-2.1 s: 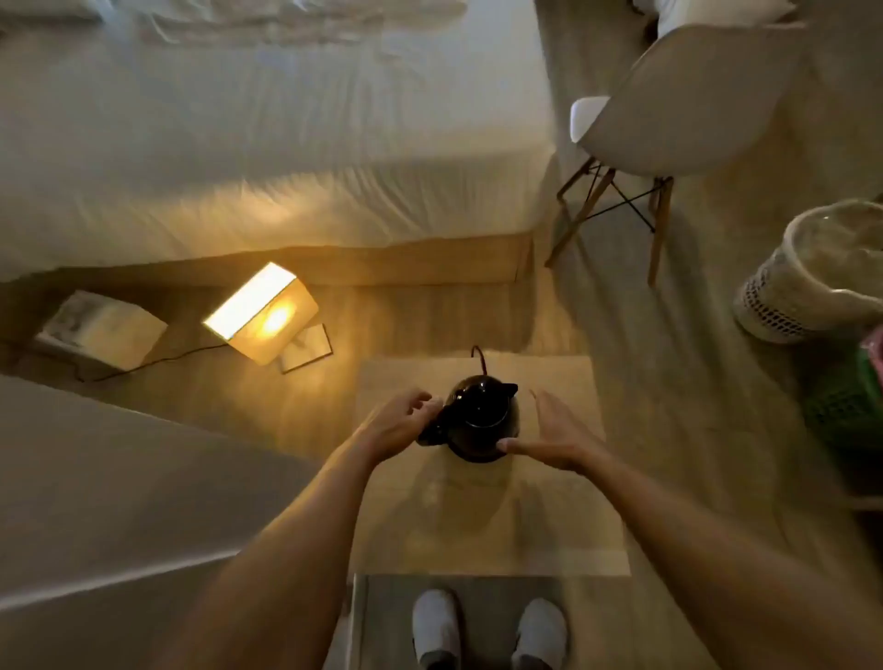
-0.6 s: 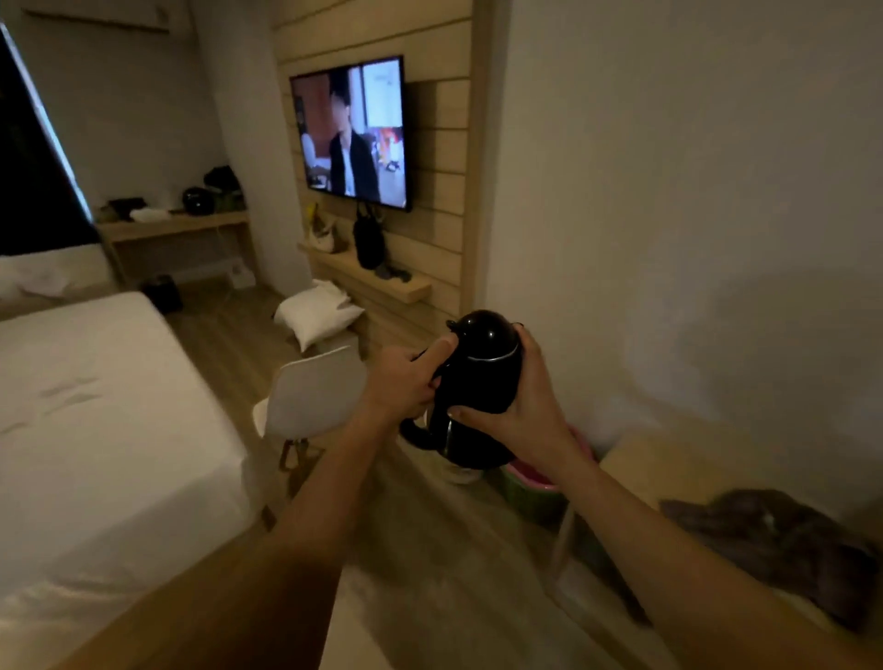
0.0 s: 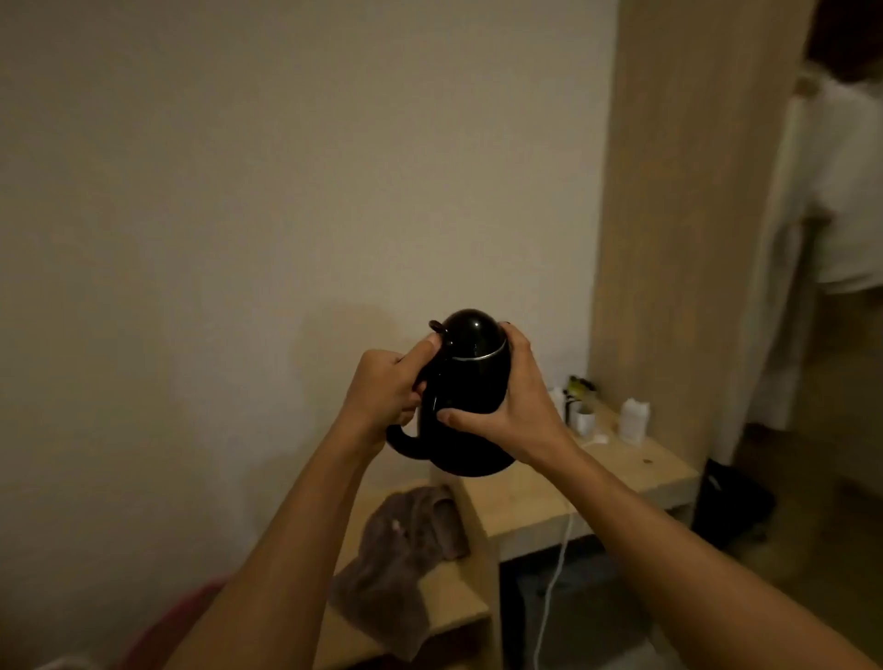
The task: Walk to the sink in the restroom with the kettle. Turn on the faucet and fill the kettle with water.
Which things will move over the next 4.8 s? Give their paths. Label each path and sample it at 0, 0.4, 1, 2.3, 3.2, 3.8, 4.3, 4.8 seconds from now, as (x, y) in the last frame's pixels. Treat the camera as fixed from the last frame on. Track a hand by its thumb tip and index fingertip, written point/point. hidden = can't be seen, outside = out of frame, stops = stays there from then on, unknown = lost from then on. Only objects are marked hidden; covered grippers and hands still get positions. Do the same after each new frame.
black electric kettle: (468, 395) (788, 423) hidden hidden hidden hidden hidden hidden
left hand: (436, 336)/(422, 383) (759, 327)/(714, 381) unknown
right hand: (439, 413)/(492, 321) (731, 429)/outside unknown

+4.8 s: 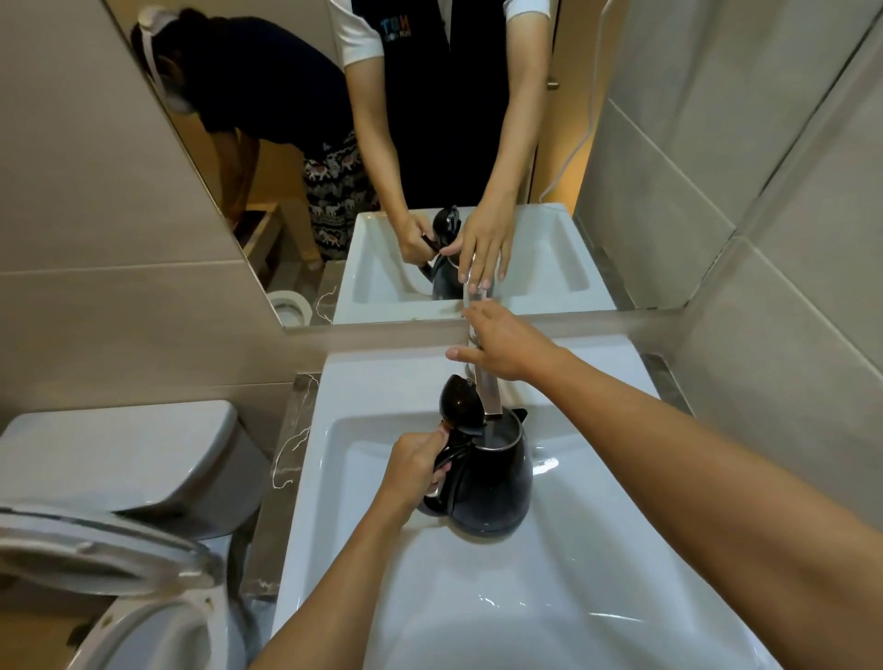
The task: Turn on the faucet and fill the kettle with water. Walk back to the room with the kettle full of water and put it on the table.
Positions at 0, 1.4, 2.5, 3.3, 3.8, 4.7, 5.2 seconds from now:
black electric kettle: (487, 479) (475, 496) (287, 534) hidden hidden hidden hidden
chrome faucet lever: (479, 315) (483, 342) (502, 455) hidden hidden hidden hidden
left hand: (450, 424)/(445, 454) (435, 439)/(429, 474) (151, 455)/(133, 620) unknown
right hand: (452, 351)/(468, 305) (467, 383)/(489, 327) (226, 567)/(307, 323) unknown

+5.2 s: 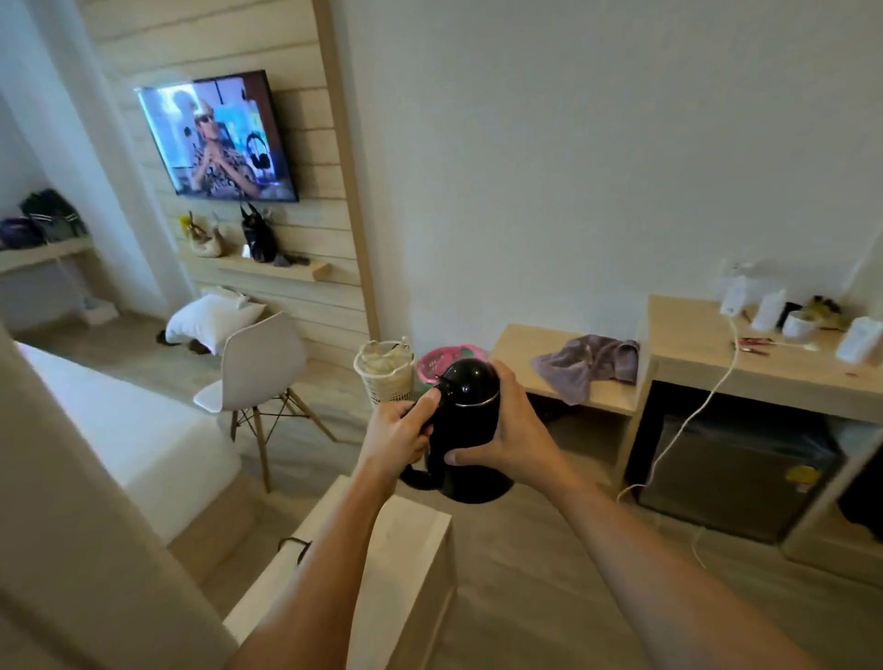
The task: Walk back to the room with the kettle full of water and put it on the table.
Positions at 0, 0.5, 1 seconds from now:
black electric kettle: (468, 431) (378, 407) (311, 499)
left hand: (437, 391)/(433, 428) (356, 393)/(361, 417) (294, 499)/(303, 518)
right hand: (443, 459)/(476, 361) (370, 433)/(371, 370) (317, 524)/(299, 472)

